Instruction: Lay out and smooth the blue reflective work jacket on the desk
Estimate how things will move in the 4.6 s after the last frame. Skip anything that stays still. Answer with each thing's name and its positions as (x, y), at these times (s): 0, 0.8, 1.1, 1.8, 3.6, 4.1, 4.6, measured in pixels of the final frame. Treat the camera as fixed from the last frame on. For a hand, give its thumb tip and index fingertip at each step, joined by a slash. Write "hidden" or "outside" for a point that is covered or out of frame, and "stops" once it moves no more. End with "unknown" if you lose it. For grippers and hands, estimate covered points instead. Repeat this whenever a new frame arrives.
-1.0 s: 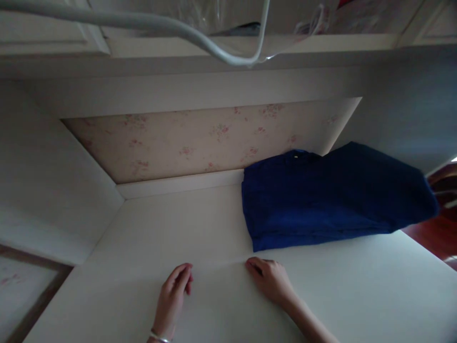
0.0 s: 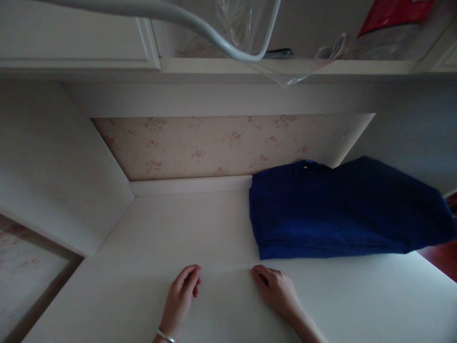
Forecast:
blue reflective work jacket: (341, 210) (341, 210) (341, 210) (341, 210) (264, 265) (275, 280) (276, 279)
right hand: (256, 273)/(252, 276) (256, 272)/(253, 276) (255, 272)/(253, 276) (256, 272)/(253, 278) (321, 233)/(333, 222) (407, 323)/(380, 309) (377, 295)/(387, 274)

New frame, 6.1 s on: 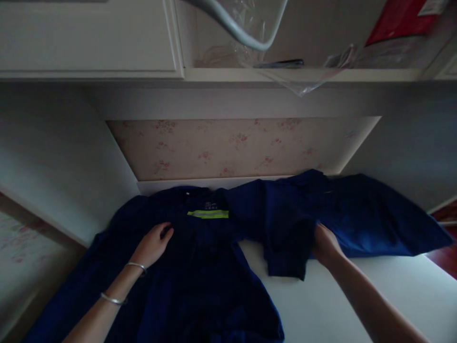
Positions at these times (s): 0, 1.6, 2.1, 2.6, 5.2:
blue reflective work jacket: (182, 267) (178, 249) (178, 249) (178, 249) hidden
blue reflective work jacket: (371, 217) (343, 210) (337, 211) (358, 247) (170, 267)
left hand: (173, 228)/(170, 225) (235, 276)/(237, 250) unknown
right hand: (300, 224)/(299, 221) (265, 194)/(265, 197) (354, 252)/(353, 256) (349, 300)/(345, 303) (233, 166)/(240, 156)

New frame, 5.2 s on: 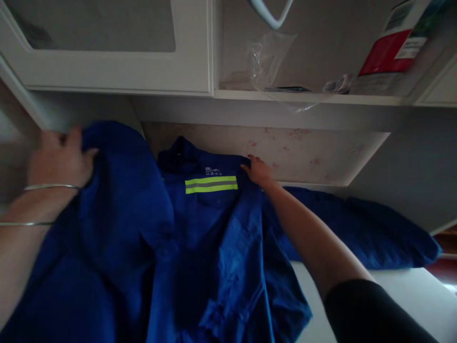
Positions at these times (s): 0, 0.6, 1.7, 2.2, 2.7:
blue reflective work jacket: (182, 248) (188, 256) (194, 236) stops
blue reflective work jacket: (364, 232) (364, 232) (340, 215) (349, 227) (366, 248)
left hand: (104, 157)/(97, 139) (218, 239)/(219, 237) (227, 233)/(227, 221) (227, 231)/(225, 221) (288, 258)/(293, 254)
right hand: (243, 168)/(250, 160) (236, 290)/(234, 292) (271, 203)/(269, 203) unknown

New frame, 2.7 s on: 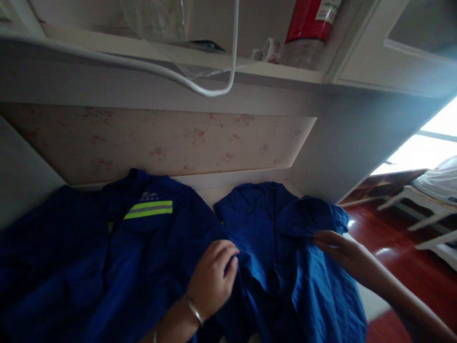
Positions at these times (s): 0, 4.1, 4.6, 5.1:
blue reflective work jacket: (289, 262) (128, 295) (102, 314) (121, 298)
right hand: (300, 241)/(297, 235) (224, 252)/(222, 236) (217, 248)/(209, 231) (258, 261)/(248, 242)

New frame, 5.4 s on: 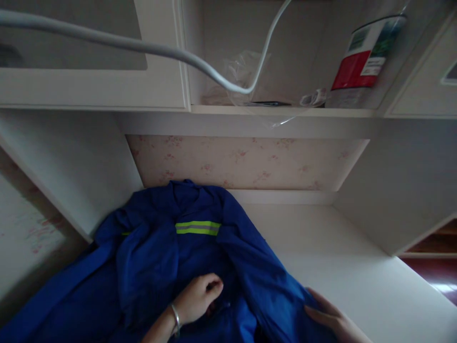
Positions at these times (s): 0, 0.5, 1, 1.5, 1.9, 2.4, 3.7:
left hand: (226, 283)/(225, 288) (218, 278)/(218, 288) stops
right hand: (308, 305)/(295, 292) (305, 283)/(304, 288) stops

